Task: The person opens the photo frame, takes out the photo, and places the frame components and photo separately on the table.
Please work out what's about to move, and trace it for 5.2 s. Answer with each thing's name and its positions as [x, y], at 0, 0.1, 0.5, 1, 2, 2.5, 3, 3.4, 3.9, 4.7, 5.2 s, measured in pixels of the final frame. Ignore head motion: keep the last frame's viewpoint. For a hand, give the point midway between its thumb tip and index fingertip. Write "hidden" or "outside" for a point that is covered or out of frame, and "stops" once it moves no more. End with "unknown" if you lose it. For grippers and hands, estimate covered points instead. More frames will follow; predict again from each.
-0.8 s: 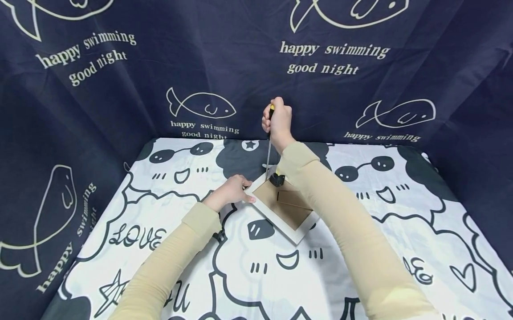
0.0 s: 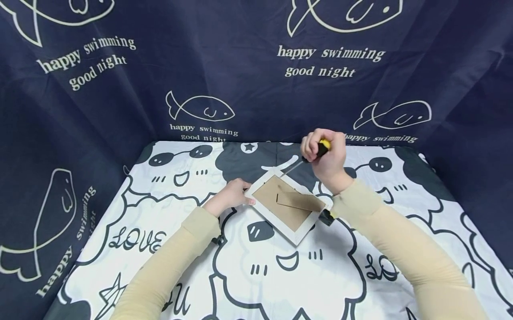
black and yellow screwdriver: [307, 157] [317, 157] [341, 155] [333, 168] [330, 199] [330, 199] [329, 201] [329, 202] [328, 203] [325, 206] [325, 208]
left hand: [258, 194] [258, 194] [257, 196] [251, 198] [252, 195] [252, 195] [253, 194] [253, 192] [253, 189] [254, 185] [255, 182]
right hand: [324, 143] [331, 142] [342, 144] [328, 171] [324, 201] [325, 205] [325, 209] [325, 209] [324, 210] [321, 213] [320, 216]

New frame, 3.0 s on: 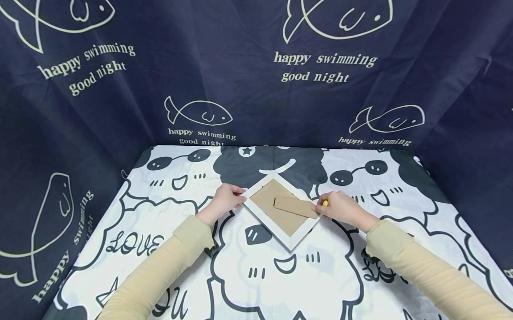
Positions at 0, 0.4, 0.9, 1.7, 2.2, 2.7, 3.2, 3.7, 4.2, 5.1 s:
black and yellow screwdriver: [325, 204] [325, 204] [325, 206] [322, 209] [321, 210] [319, 212] [318, 214] [318, 212] [318, 204] [311, 205]
left hand: [250, 196] [250, 195] [251, 192] [251, 188] [253, 184] [254, 182] [255, 179] [253, 178] [252, 197] [260, 211]
right hand: [322, 211] [321, 212] [320, 212] [318, 216] [317, 218] [316, 221] [314, 223] [314, 221] [312, 212] [306, 206]

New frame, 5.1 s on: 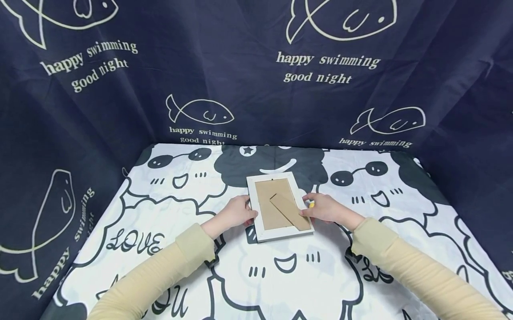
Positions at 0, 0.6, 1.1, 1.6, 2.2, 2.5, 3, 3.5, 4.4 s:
black and yellow screwdriver: [312, 204] [310, 206] [308, 208] [307, 209] [312, 208] [332, 196] [372, 195] [377, 188] [370, 193]
left hand: [261, 210] [259, 204] stops
right hand: [307, 206] [306, 207] [306, 208] [305, 209] [307, 209] [319, 202] [355, 172] [368, 165] [368, 178]

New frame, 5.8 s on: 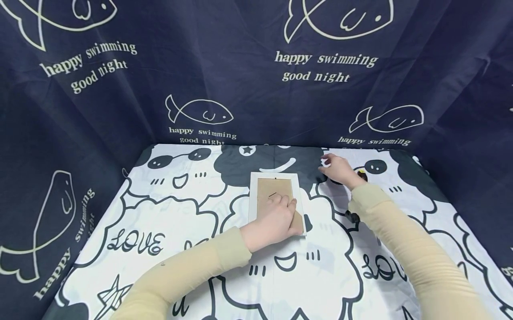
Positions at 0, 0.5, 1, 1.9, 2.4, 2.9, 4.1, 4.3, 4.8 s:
left hand: [304, 216] [307, 223] [306, 223] [303, 228] [303, 227] [302, 222] [302, 202] [303, 201] [303, 186]
right hand: [327, 162] [306, 168] [300, 174] [300, 175] [300, 173] [299, 169] [296, 162] stops

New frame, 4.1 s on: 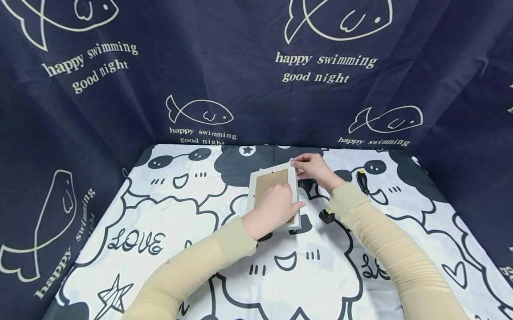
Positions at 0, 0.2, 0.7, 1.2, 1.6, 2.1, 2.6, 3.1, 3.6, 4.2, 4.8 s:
white photo frame with brown backing: [274, 197] [273, 197] [272, 195] [271, 194] [270, 193] [269, 192] [269, 192] [266, 191] [262, 191] [257, 191] [249, 190]
left hand: [302, 202] [303, 200] [303, 186] [299, 184] [298, 184] [296, 183] [292, 182] [287, 178] [280, 176] [268, 175] [259, 172]
right hand: [296, 162] [296, 162] [295, 160] [294, 159] [294, 157] [293, 157] [296, 159] [291, 169] [285, 178] [280, 182] [276, 182]

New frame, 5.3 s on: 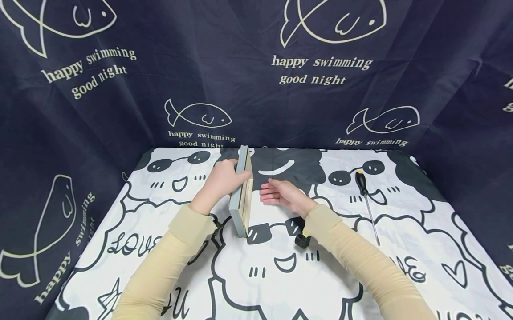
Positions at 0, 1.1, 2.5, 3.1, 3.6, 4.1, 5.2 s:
white photo frame with brown backing: [242, 192] [236, 194] [267, 192] [279, 196] [281, 199] stops
left hand: [249, 171] [231, 170] [254, 177] [265, 186] [266, 193] stops
right hand: [270, 184] [266, 188] [293, 190] [304, 189] [307, 189] [306, 191] [306, 193]

